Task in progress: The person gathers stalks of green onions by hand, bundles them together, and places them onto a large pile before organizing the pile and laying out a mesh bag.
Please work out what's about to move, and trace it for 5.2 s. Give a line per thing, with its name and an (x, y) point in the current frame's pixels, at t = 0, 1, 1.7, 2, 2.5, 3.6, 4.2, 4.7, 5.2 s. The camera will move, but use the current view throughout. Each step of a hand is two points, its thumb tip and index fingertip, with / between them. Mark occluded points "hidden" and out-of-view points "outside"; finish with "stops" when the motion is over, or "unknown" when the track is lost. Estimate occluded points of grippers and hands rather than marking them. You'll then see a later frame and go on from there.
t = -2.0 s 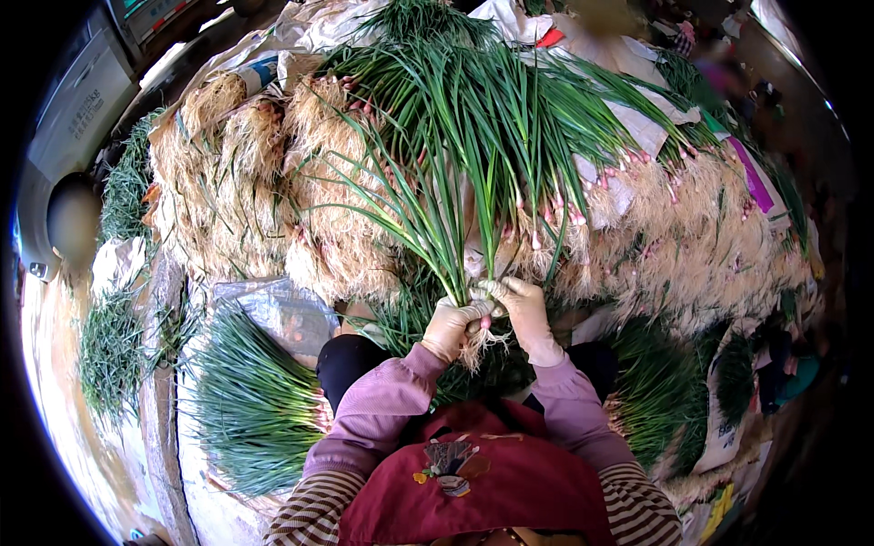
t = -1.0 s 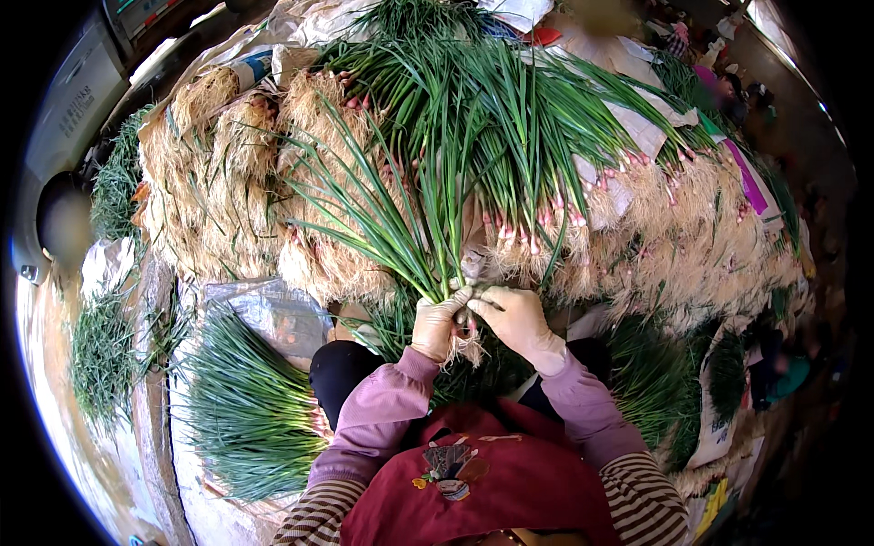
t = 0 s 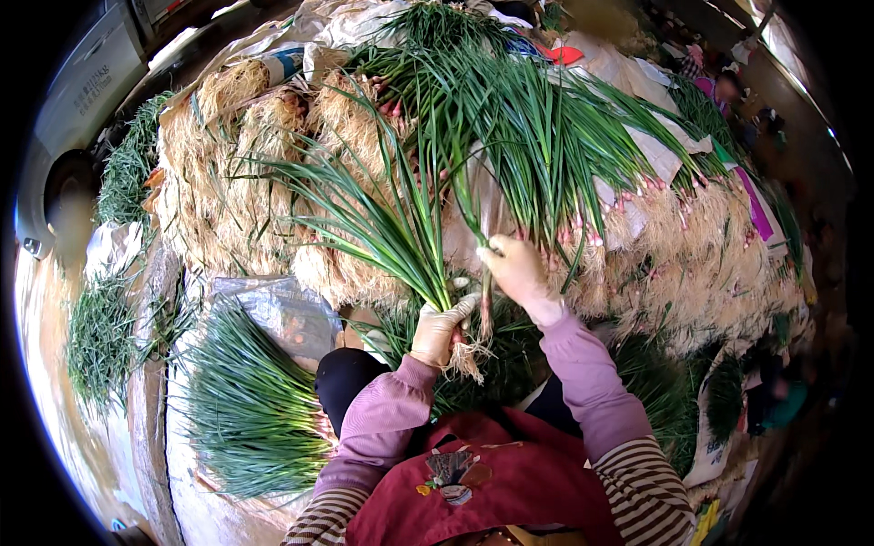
bunch of green onions: (406, 248) (427, 250) (437, 243) (439, 256) (450, 262) (423, 233) (437, 237) (468, 256) (468, 248)
left hand: (473, 299)/(468, 289) (484, 312)/(485, 299) (488, 310)/(486, 305) (496, 314)/(495, 314) (495, 324)/(492, 326) (479, 312)/(477, 301) (496, 313)/(494, 303) (514, 317)/(516, 316) (517, 334)/(516, 341)
right hand: (485, 252)/(486, 253) (537, 241)/(540, 248) (591, 236)/(601, 234) (510, 325)/(525, 318) (498, 286)/(492, 287) (635, 184)/(660, 164) (613, 199)/(622, 194) (513, 359)/(528, 337) (514, 318)/(510, 316)

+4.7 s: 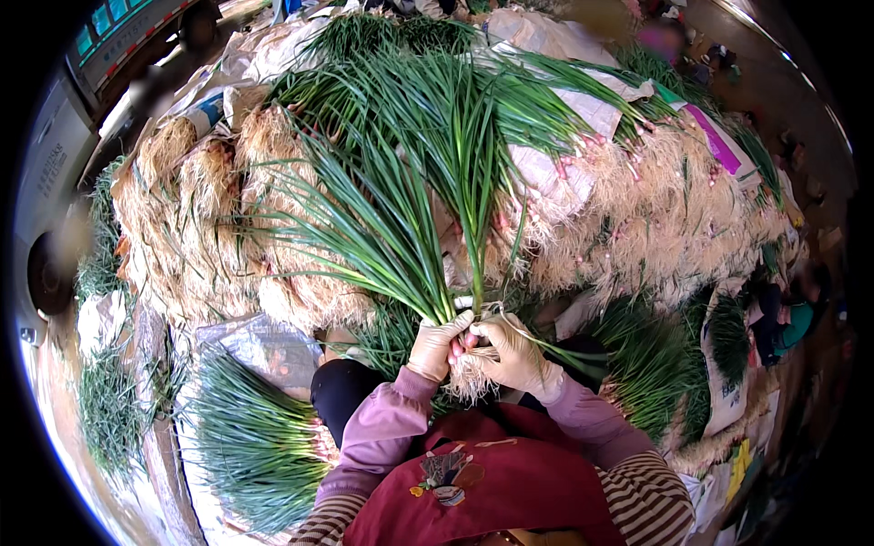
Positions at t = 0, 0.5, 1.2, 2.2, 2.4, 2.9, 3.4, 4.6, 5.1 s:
bunch of green onions: (407, 259) (408, 252) (384, 260) (407, 256) (417, 252) (400, 238) (402, 254) (394, 246) (395, 249)
left hand: (466, 310)/(471, 309) (476, 327)/(476, 334) (461, 327)/(453, 326) (477, 312)/(480, 318) (479, 314)/(481, 322) (470, 316)/(464, 306) (474, 317)/(478, 316) (466, 321)/(465, 311) (468, 321)/(464, 313)
right hand: (474, 353)/(482, 329) (471, 311)/(467, 310) (505, 298)/(504, 290) (479, 297)/(478, 301) (473, 300)/(472, 302) (586, 162)/(589, 159) (497, 313)/(500, 308) (544, 211)/(543, 207) (527, 203)/(543, 184)

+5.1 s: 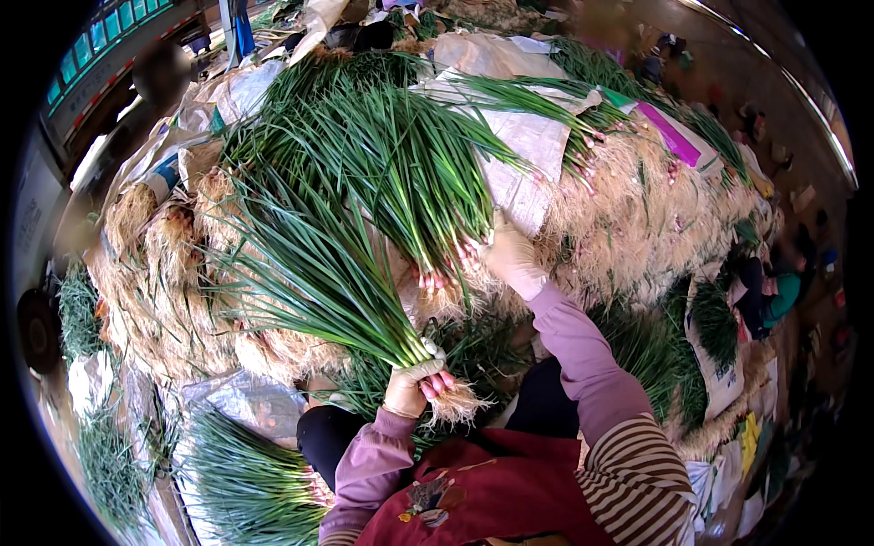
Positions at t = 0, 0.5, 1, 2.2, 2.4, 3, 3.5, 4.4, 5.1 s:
bunch of green onions: (358, 300) (337, 312) (339, 305) (348, 307) (353, 304) (363, 303) (347, 314) (365, 310) (341, 322)
left hand: (438, 362)/(434, 355) (419, 375)/(409, 359) (425, 359)/(425, 350) (430, 359)/(430, 351) (430, 358)/(433, 351) (432, 356)/(439, 360) (434, 366)/(434, 356) (431, 363)/(443, 367) (409, 384)/(407, 365)
right hand: (486, 235)/(500, 213) (501, 223)/(489, 203) (496, 198)/(499, 205) (469, 275)/(469, 273) (466, 214)/(472, 212) (440, 326)/(445, 329) (482, 231)/(487, 226) (434, 328)/(430, 333) (467, 341)/(473, 336)

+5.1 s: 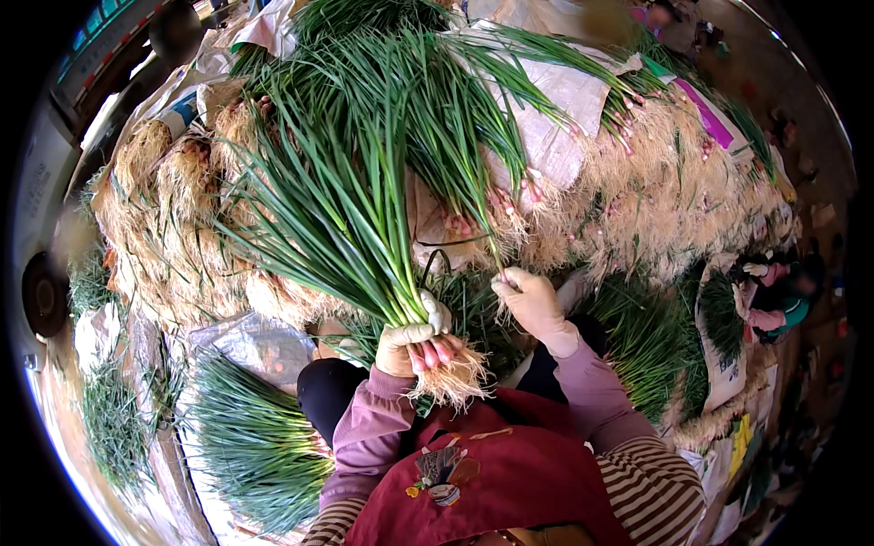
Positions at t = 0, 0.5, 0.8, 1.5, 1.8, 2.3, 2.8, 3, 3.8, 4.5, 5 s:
bunch of green onions: (363, 257) (363, 253) (385, 250) (393, 249) (368, 250) (376, 251) (384, 251) (384, 248) (387, 255) (368, 234) (342, 202)
left hand: (431, 327)/(430, 307) (438, 316)/(441, 292) (445, 306)/(461, 297) (454, 314)/(457, 321) (441, 318)/(443, 317) (447, 312)/(454, 300) (449, 308)/(460, 308) (442, 307)/(451, 317) (450, 317)/(461, 323) (410, 335)/(427, 311) (385, 301)/(397, 270)
right hand: (491, 288)/(496, 284) (513, 177)/(518, 175) (468, 306)/(479, 297) (468, 277)/(474, 278) (495, 217)/(500, 216) (512, 195)/(518, 202) (452, 274)/(446, 275) (449, 278)/(443, 283) (490, 324)/(488, 311) (507, 298)/(501, 293) (602, 107)/(606, 99)

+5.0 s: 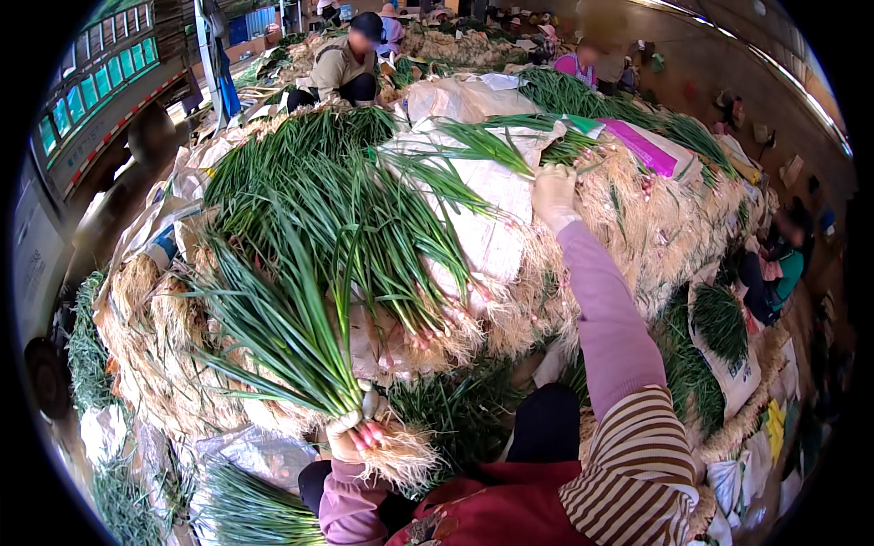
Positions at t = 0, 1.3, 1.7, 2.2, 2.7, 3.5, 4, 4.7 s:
bunch of green onions: (300, 341) (346, 366) (350, 364) (347, 367) (352, 369) (354, 372) (345, 368) (322, 370)
thin green onion stalk: hidden hidden hidden (421, 343) (425, 345) (424, 345) (529, 291) hidden
left hand: (350, 419)/(358, 391) (414, 414)/(428, 405) (414, 412)/(424, 421) (412, 411)/(423, 418) (413, 410)/(424, 421) (413, 415)/(426, 418) (409, 417)/(418, 420) (396, 424)/(390, 415)
right hand: (526, 189)/(529, 178) (420, 369)/(424, 368) (412, 390)/(419, 385) (477, 351)/(489, 352) (424, 381)/(431, 382) (451, 384)/(453, 374) (520, 313)/(508, 315) (491, 286)/(485, 280)

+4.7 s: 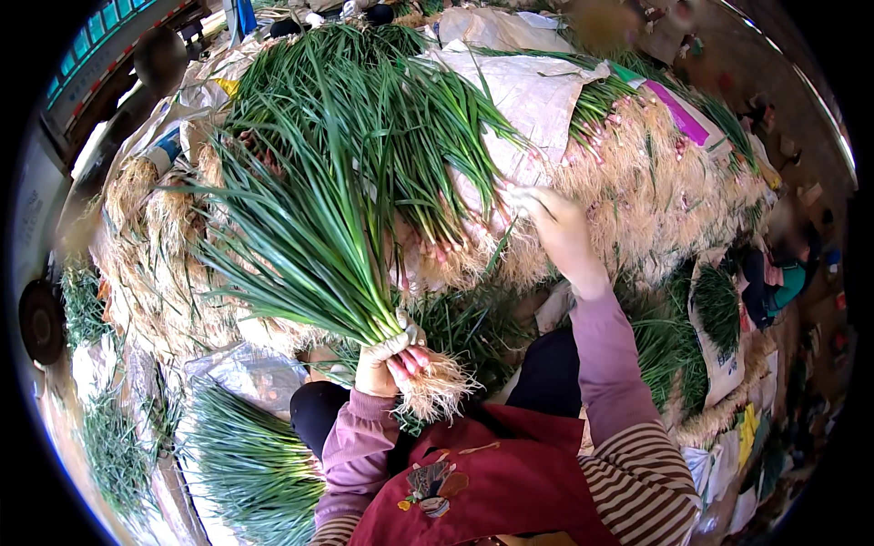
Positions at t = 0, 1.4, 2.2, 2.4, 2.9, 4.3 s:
bunch of green onions: (336, 270) (359, 276) (337, 276) (320, 276) (352, 272) (368, 273)
left hand: (411, 338)/(405, 328) (429, 336)/(442, 332) (415, 344)/(413, 328) (393, 347)/(389, 324) (423, 336)/(432, 332) (426, 344)/(431, 325)
right hand: (531, 203)/(524, 196) (439, 278)/(453, 280) (451, 340)/(454, 343) (494, 233)/(495, 235) (430, 296)/(433, 299) (444, 288)/(437, 287)

